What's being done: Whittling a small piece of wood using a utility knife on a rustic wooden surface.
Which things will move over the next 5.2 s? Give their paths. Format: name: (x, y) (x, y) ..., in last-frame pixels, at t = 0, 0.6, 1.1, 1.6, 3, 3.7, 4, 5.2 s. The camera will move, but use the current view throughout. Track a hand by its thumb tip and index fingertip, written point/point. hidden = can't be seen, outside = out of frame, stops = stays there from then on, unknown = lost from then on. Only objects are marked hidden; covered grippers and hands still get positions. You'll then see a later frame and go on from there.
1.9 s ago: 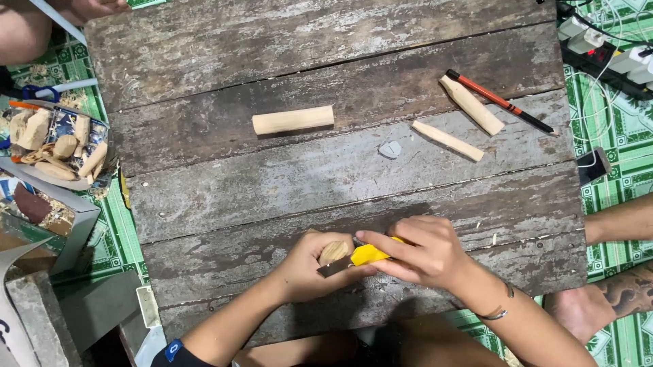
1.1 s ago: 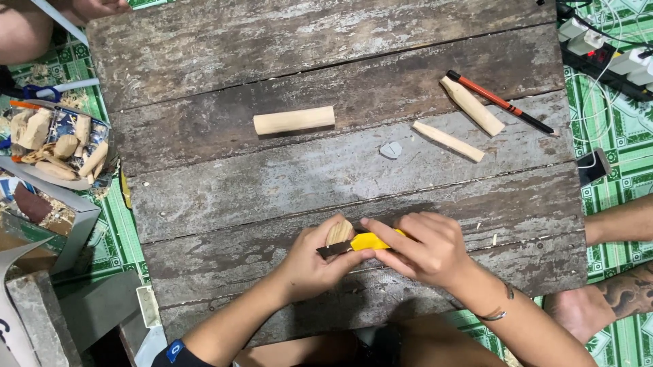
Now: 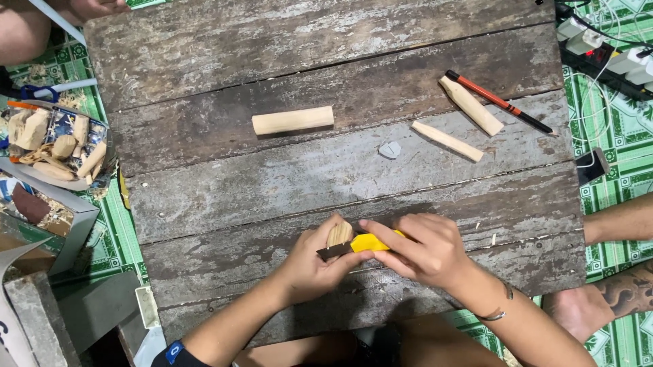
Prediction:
yellow utility knife: (368, 243) (368, 247) (370, 247) (370, 250) (370, 249) (370, 248) (370, 244) (387, 234)
right hand: (374, 249)/(368, 223) (374, 256)/(367, 227) (378, 254)/(369, 226) (376, 258)/(368, 227) (375, 258)/(367, 227) (375, 256)/(368, 226) (374, 256)/(368, 223) (376, 247)/(380, 210)

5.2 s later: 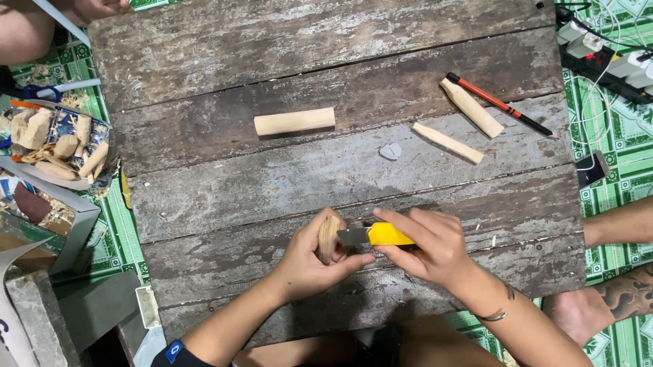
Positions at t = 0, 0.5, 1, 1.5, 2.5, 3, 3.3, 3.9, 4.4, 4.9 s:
yellow utility knife: (388, 234) (364, 243) (365, 244) (366, 249) (367, 246) stops
left hand: (370, 261)/(344, 241) (368, 256)/(345, 246) (368, 257)/(345, 250) (371, 263)/(350, 253) (370, 261)/(342, 249) (374, 269)/(345, 243) (368, 262)/(350, 250) (371, 260)/(340, 251) (372, 261)/(346, 254) (367, 258)/(341, 250)
right hand: (377, 248)/(381, 211) (373, 254)/(362, 227) (371, 253)/(364, 227) (374, 260)/(367, 230) (375, 255)/(367, 225) (369, 254)/(368, 224) (370, 257)/(366, 226) (372, 258)/(366, 227) (369, 259)/(368, 231) (368, 254)/(369, 226)

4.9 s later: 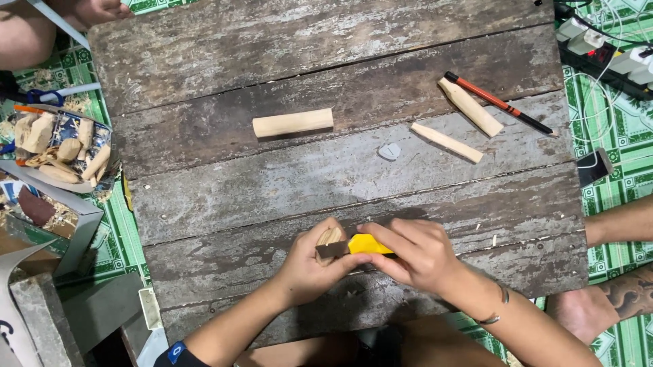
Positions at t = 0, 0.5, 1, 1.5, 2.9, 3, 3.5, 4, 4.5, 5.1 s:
right hand: (366, 254)/(367, 227) (365, 258)/(364, 230) (368, 258)/(363, 230) (364, 255)/(352, 229) stops

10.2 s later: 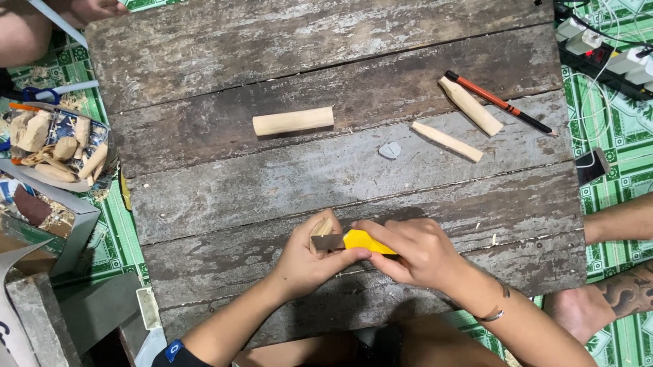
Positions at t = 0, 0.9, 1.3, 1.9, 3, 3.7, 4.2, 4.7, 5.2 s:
yellow utility knife: (362, 240) (364, 246) (372, 236) (370, 226) (369, 229) (363, 231) (364, 229) (373, 220) (362, 228)
small whittled wood piece: (321, 232) (326, 242) (320, 243) (329, 223) (331, 221) (327, 221) (328, 219) (321, 223) (328, 219)
left hand: (365, 252)/(337, 248) (369, 257)/(334, 255) (362, 265)/(336, 242) (352, 245)/(353, 201) (358, 239)/(352, 205) (363, 245)/(344, 228) (358, 239)/(339, 231) (364, 240)/(342, 225) (359, 238)/(344, 222)
right hand: (369, 250)/(357, 224) (371, 256)/(363, 229) (370, 248)/(370, 218) (369, 237)/(365, 209) (370, 239)/(367, 214) (370, 243)/(361, 217) (369, 239)/(364, 216) (374, 232)/(370, 203) (367, 239)/(363, 216)

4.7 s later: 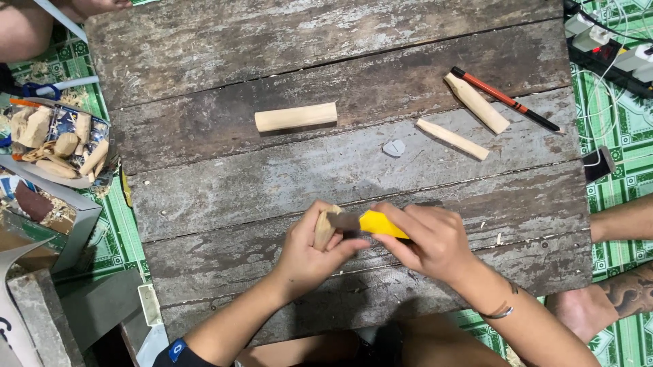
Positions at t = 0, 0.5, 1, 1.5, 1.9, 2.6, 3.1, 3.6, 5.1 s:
yellow utility knife: (379, 223) (367, 232) (367, 236) stops
small whittled wood piece: (325, 226) (332, 222) (333, 224) (336, 221) stops
left hand: (369, 244)/(346, 228) (364, 242)/(349, 225) (366, 248)/(352, 217) (365, 245)/(354, 222) (363, 242)/(354, 220) (366, 249)/(350, 213) (366, 246)/(351, 211) (366, 247)/(352, 216) (364, 245)/(354, 231)
right hand: (379, 236)/(375, 206) (372, 243)/(368, 219) (371, 245)/(369, 220) (371, 242)/(372, 219) (373, 241)/(377, 214) (374, 247)/(372, 222) stops

